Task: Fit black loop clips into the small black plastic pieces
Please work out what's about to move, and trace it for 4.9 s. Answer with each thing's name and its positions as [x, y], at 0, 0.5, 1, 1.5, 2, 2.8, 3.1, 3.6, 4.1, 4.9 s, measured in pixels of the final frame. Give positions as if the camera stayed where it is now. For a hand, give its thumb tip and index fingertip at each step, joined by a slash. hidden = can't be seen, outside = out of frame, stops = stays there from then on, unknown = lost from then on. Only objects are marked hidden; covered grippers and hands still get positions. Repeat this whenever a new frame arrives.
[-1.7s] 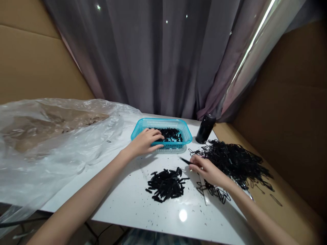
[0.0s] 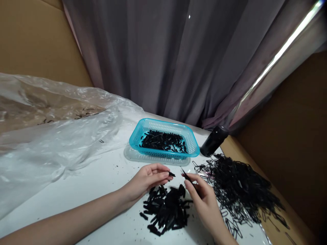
black tweezers: [191, 182] [189, 191] [192, 190] [198, 181] [190, 187] [189, 185] [184, 181] [183, 184] [191, 188] [189, 193]
small black plastic piece: [172, 174] [175, 189] [170, 190] hidden hidden hidden hidden hidden hidden hidden
black loop clip: hidden hidden [176, 188] [183, 178] hidden hidden hidden hidden hidden hidden
left hand: [172, 174]/[169, 172] [178, 189]/[174, 189] [173, 188]/[172, 192] [176, 192]/[179, 175] [177, 199]/[179, 179] [170, 193]/[162, 199] [163, 181]/[158, 188] [168, 173]/[161, 184] [174, 182]/[171, 187] [176, 191]/[173, 194]
right hand: [184, 182]/[180, 178] [177, 189]/[180, 201] [181, 187]/[182, 197] [188, 180]/[188, 185] [178, 188]/[174, 189] [180, 187]/[177, 186] [185, 182]/[180, 185] [183, 185]/[179, 189] [185, 188]/[180, 179] [182, 193]/[176, 179]

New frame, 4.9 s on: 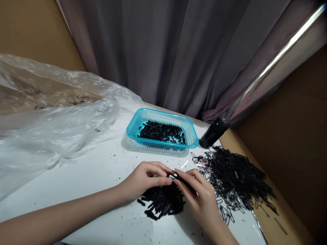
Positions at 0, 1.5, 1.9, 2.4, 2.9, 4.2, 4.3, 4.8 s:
black tweezers: [185, 183] [186, 178] [180, 178] stops
small black plastic piece: [168, 176] [165, 165] [165, 171] [165, 173] [167, 178] [167, 176] [167, 178] [167, 174]
left hand: [173, 181]/[170, 184] [169, 170]/[166, 174] [168, 177]/[167, 179] [170, 178]/[167, 181] [171, 185]/[168, 187] [169, 182]/[172, 185] [169, 182]/[172, 185] [169, 179]/[170, 181]
right hand: [179, 182]/[173, 170] [182, 179]/[176, 169] [182, 183]/[178, 179] [183, 184]/[177, 180] [187, 185]/[176, 184] [183, 182]/[176, 180] [182, 185]/[175, 184] [184, 183]/[178, 180]

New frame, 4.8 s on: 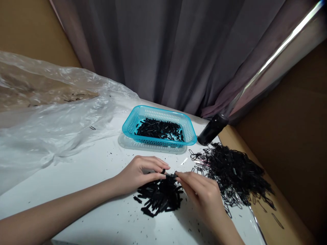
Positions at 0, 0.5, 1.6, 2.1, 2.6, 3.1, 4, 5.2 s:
black tweezers: [174, 176] [173, 177] [174, 177] [173, 177] [172, 177] [169, 195] [173, 182] hidden
small black plastic piece: [163, 171] [164, 173] [164, 174] [164, 176] [163, 175] [163, 176] [164, 179] [162, 161]
left hand: [165, 177]/[167, 178] [165, 179]/[167, 180] [166, 179]/[168, 181] [166, 183]/[168, 183] [166, 183]/[166, 183] [165, 181]/[167, 183] [166, 185]/[167, 186] [163, 161]/[164, 160]
right hand: [181, 180]/[175, 178] [179, 180]/[174, 176] [181, 181]/[174, 177] [180, 181]/[173, 177] [179, 182]/[172, 177] [175, 193]/[167, 193] [178, 186]/[170, 185] unknown

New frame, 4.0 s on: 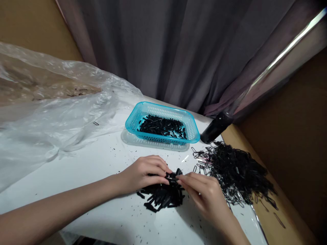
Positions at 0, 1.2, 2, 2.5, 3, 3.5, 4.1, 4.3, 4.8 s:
black tweezers: [176, 179] hidden [178, 164] [176, 164] [175, 165] [177, 163] [176, 164] [176, 164] [179, 163]
small black plastic piece: [167, 176] [165, 158] [167, 159] stops
left hand: [169, 182]/[170, 182] [166, 158]/[166, 157] [169, 165]/[170, 156] [169, 167]/[170, 160] stops

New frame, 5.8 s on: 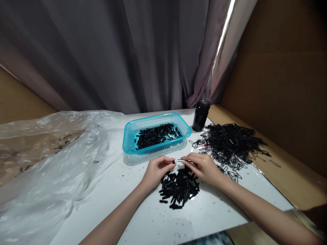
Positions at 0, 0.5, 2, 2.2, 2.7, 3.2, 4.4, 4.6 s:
left hand: [176, 165]/[175, 162] [176, 165]/[175, 162] [176, 165]/[175, 164] [176, 165]/[175, 164] [176, 164]/[175, 160] [175, 165]/[173, 164] [175, 167]/[173, 169] [175, 167]/[173, 170]

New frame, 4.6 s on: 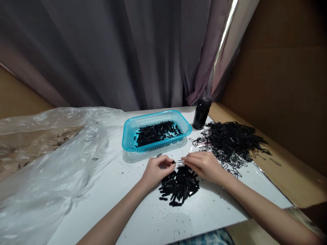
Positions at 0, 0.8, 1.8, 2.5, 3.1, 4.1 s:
left hand: [175, 165]/[173, 167] [175, 167]/[175, 168] [178, 167]/[172, 166] [178, 167]/[175, 159] [178, 164]/[178, 157] [179, 165]/[176, 160]

